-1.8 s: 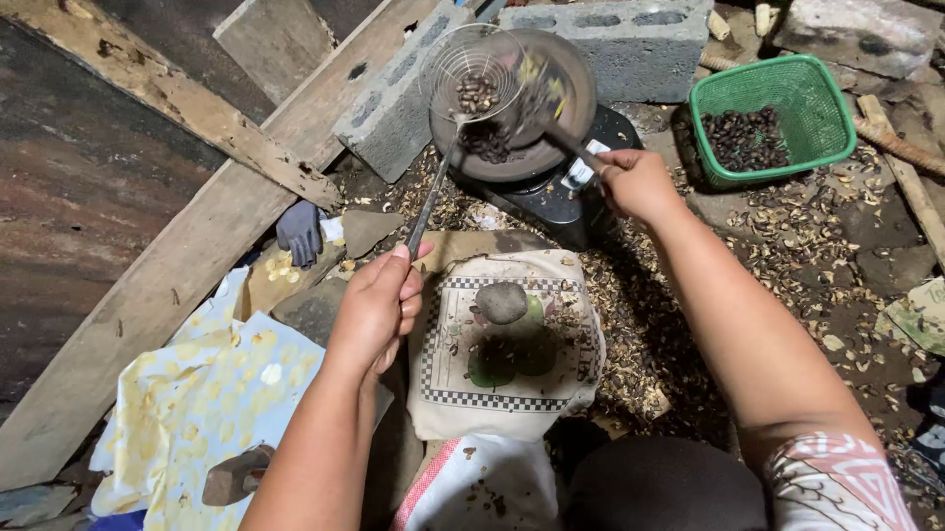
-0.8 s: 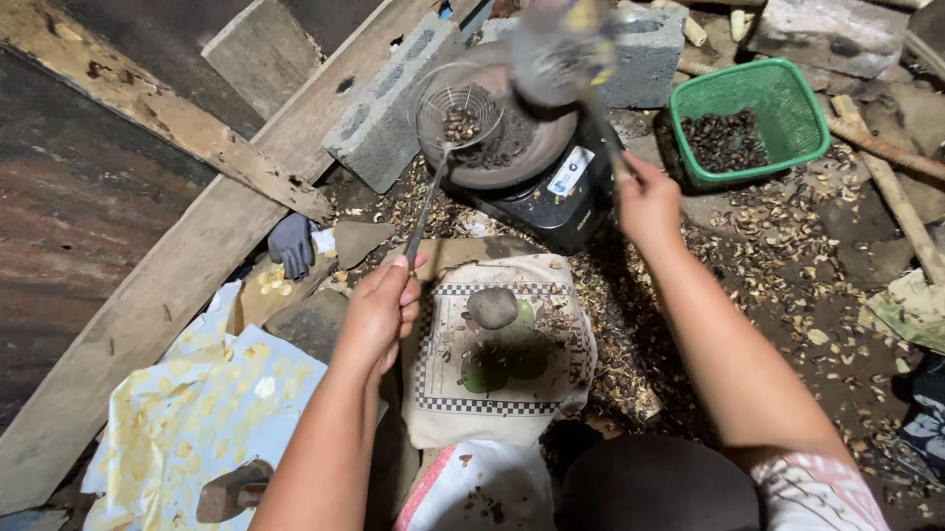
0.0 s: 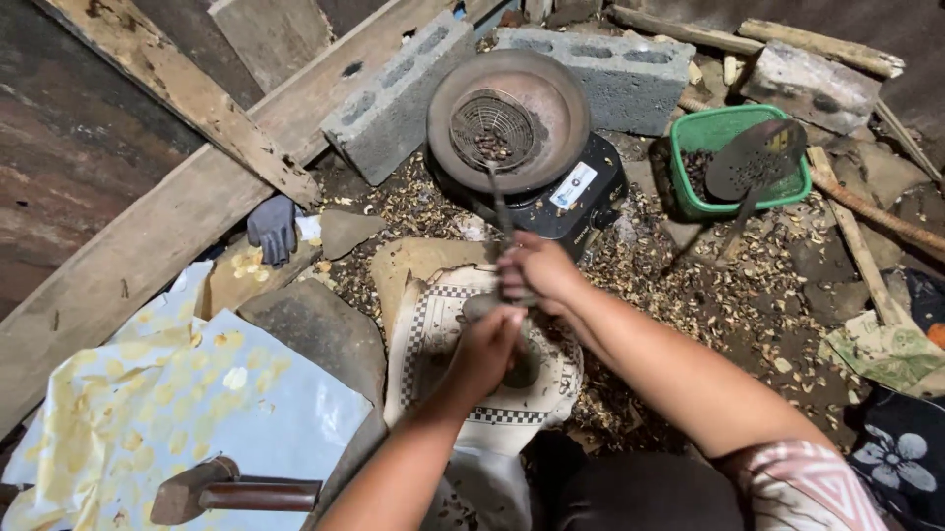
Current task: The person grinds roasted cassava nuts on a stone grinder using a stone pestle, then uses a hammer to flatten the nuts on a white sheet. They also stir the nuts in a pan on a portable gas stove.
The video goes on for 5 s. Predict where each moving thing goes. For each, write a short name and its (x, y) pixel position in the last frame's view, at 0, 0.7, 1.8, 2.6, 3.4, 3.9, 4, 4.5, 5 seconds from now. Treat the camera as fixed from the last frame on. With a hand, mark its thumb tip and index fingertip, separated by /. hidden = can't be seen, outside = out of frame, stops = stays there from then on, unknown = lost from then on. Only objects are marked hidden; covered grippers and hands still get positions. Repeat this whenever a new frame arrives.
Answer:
wire spider strainer: (490, 167) (523, 156) (523, 156) (511, 137) (529, 163) stops
round stone pestle: (480, 308) (480, 308) (467, 364) (488, 368) (488, 368) (478, 369) (493, 369) (534, 335) (491, 343)
apple-print cloth: (480, 361) (487, 355) (488, 342) stops
left hand: (518, 318)/(525, 318) (411, 376)/(395, 365) (385, 359)/(361, 335) (437, 352)/(434, 342) (414, 317)/(425, 303) (456, 341)/(455, 331) (471, 341)/(467, 334) (471, 350)/(468, 345) (471, 349)/(469, 338)
right hand: (510, 252)/(517, 238) (527, 258)/(522, 253) (486, 388)/(459, 364) (537, 148)/(538, 136) (509, 128)/(513, 124) (475, 396)/(462, 366) (492, 393)/(482, 366) (529, 356)/(530, 325) (487, 361)/(477, 328)

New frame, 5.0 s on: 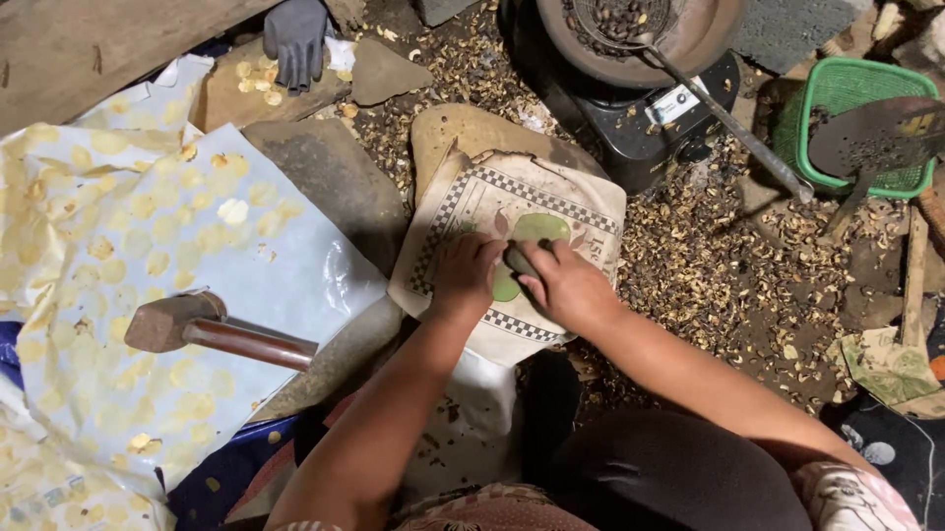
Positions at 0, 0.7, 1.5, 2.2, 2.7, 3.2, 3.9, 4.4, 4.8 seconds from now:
round stone pestle: (524, 258) (525, 270) (520, 246) (535, 237) (531, 256) (519, 239) (490, 257) (499, 257) (477, 245)
left hand: (503, 258)/(505, 246) (505, 255)/(498, 248) (485, 268)/(475, 255) (485, 263)/(480, 251) (507, 260)/(500, 247) (471, 264)/(471, 254) (461, 256)/(471, 241) (481, 254)/(471, 245) (481, 285)/(454, 243)
right hand: (526, 277)/(523, 239) (525, 291)/(527, 256) (521, 266)/(521, 228) (530, 250)/(539, 218) (534, 275)/(535, 235) (519, 255)/(522, 224) (498, 273)/(492, 241) (505, 274)/(501, 236) (489, 266)/(483, 234)

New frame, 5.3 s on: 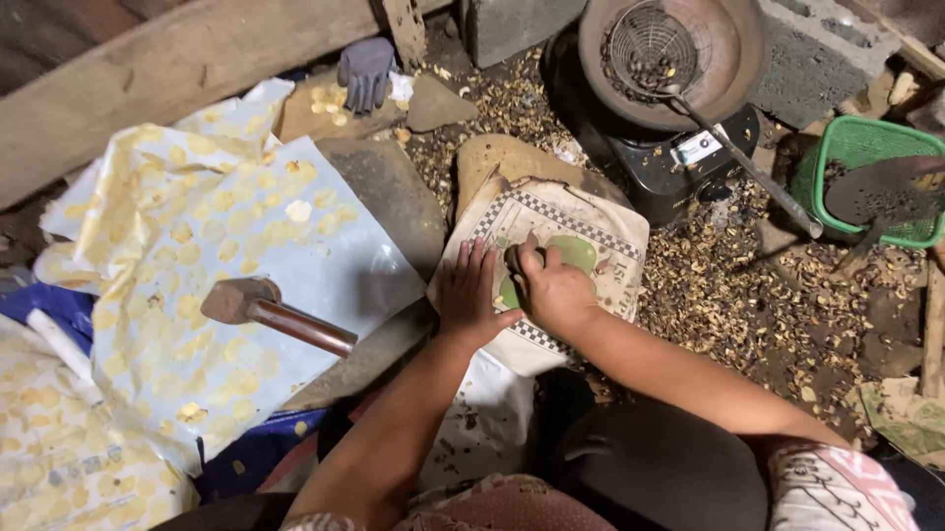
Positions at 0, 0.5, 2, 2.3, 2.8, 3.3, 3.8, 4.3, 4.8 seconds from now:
round stone pestle: (521, 260) (574, 225) stops
metal hammer: (267, 311) (267, 311) (267, 311) (267, 311) (267, 311) (267, 311) (267, 311) (256, 307) (369, 301)
handful of pale shelled nuts: hidden hidden (472, 290) (491, 297) (499, 303) (516, 306) (412, 278) hidden hidden
left hand: (520, 319)/(493, 251) (519, 265)/(516, 263) (471, 252)/(477, 273) (493, 266)/(498, 278) (504, 274)/(510, 287) (510, 282)/(526, 282) (424, 257)/(435, 258) (186, 298)/(185, 299) (227, 281)/(231, 272)
right hand: (522, 281)/(527, 245) (564, 285)/(572, 277) (586, 246)/(575, 243) (558, 268)/(562, 266) (570, 281)/(566, 278) (586, 281)/(576, 278) (571, 215)/(554, 203) (256, 331)/(276, 308) (347, 315)/(381, 305)

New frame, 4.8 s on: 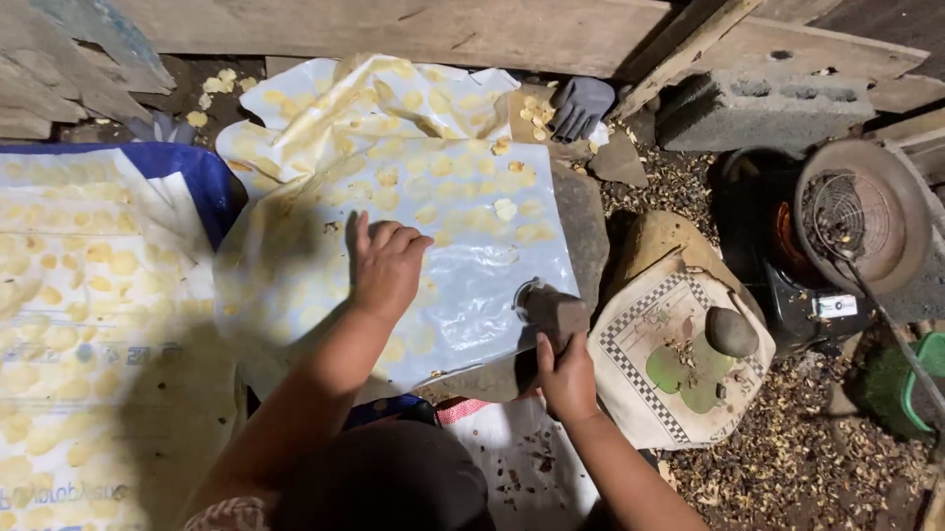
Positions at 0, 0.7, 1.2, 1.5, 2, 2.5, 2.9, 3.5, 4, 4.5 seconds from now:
metal hammer: (555, 327) (531, 262) (521, 255) (528, 274) (501, 282) (518, 270) (506, 244) (560, 242) (497, 226) (481, 230)
left hand: (428, 249)/(436, 242) (424, 251)/(415, 224) (410, 253)/(406, 240) (446, 265)/(444, 261) (448, 266)/(449, 242) (409, 257)/(408, 240) (393, 255)/(400, 244) (456, 254)/(447, 233) (385, 268)/(379, 255) (381, 264)/(375, 260)
right hand: (534, 333)/(561, 335) (523, 280)/(552, 272) (515, 270)/(542, 268) (517, 284)/(544, 281) (496, 303)/(523, 302) (500, 288)/(532, 290) (497, 273)/(525, 268) (520, 267)/(535, 265) (486, 254)/(515, 252) (471, 260)/(501, 254)

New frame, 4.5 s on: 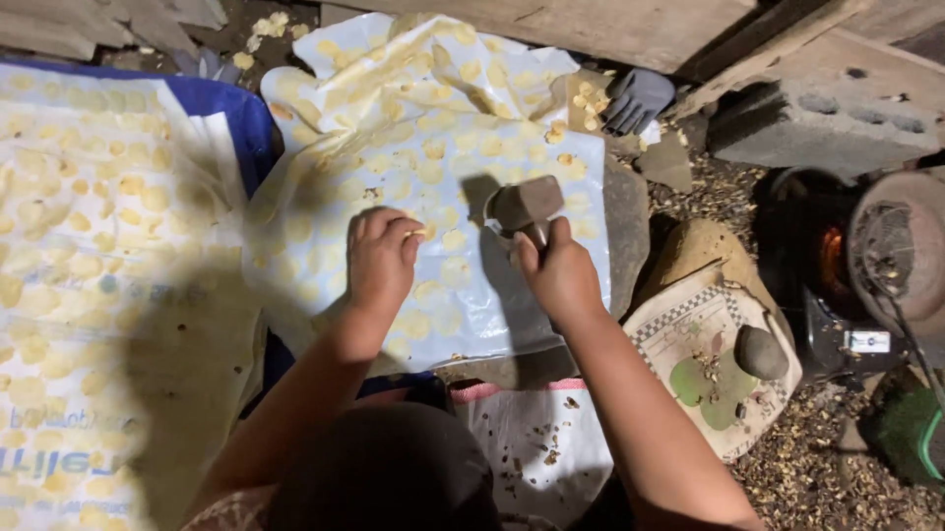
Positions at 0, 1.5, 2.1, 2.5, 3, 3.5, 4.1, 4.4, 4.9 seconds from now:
metal hammer: (530, 218) (508, 254) (507, 270) (512, 243) (434, 248) (437, 260) (536, 299) (559, 325) (566, 316)
white plastic sheet with yellow spots: (431, 229) (431, 229) (431, 229) (431, 229) (431, 229) (438, 232) (437, 213) (428, 213) (428, 197)
left hand: (425, 239)/(421, 234) (392, 236)/(403, 223) (409, 240)/(412, 233) (424, 264)/(413, 231) (381, 245)/(361, 207) (373, 248)/(364, 211) (427, 242)/(409, 185) (418, 243)/(403, 184) (447, 336)/(455, 243)
right hand: (517, 247)/(546, 245) (504, 281)/(532, 276) (496, 287)/(527, 280) (486, 281)/(513, 274) (436, 278)/(465, 266) (438, 292)/(468, 284) (533, 323)/(559, 316) (583, 354)/(600, 345) outside

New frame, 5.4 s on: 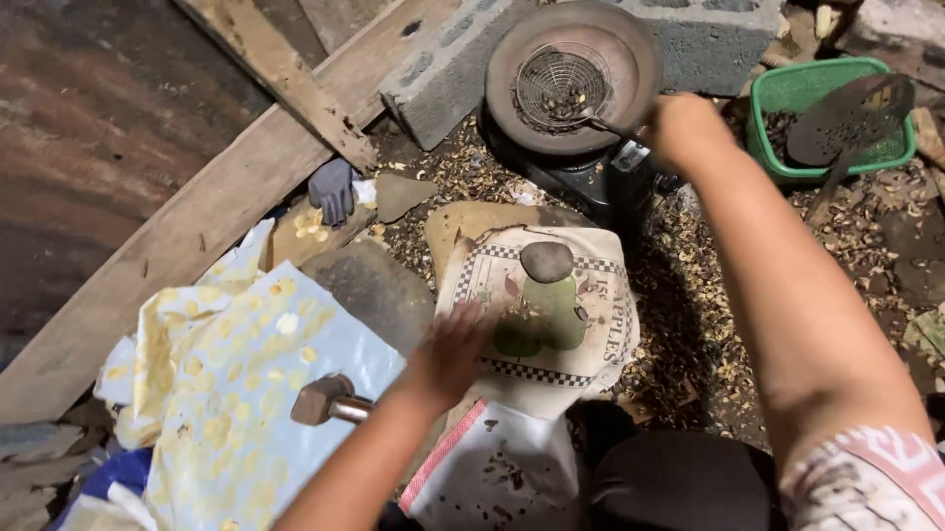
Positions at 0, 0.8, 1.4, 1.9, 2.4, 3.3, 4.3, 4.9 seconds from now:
round stone pestle: (546, 261) (546, 261) (541, 263) (587, 295) (538, 317) (526, 299) (510, 306) (523, 310)
left hand: (477, 364)/(483, 319) (506, 296)/(504, 278) (490, 301)/(503, 304) (535, 321)/(534, 308) (515, 319)/(514, 309) (506, 327)/(498, 311) (509, 326)/(495, 308) (507, 319)/(498, 310)
right hand: (640, 136)/(653, 133) (554, 102)/(552, 96) (544, 285)/(527, 254) (581, 301)/(583, 272) (539, 329)/(529, 301) (530, 316)/(525, 286) (518, 321)/(513, 289) (527, 327)/(520, 298)

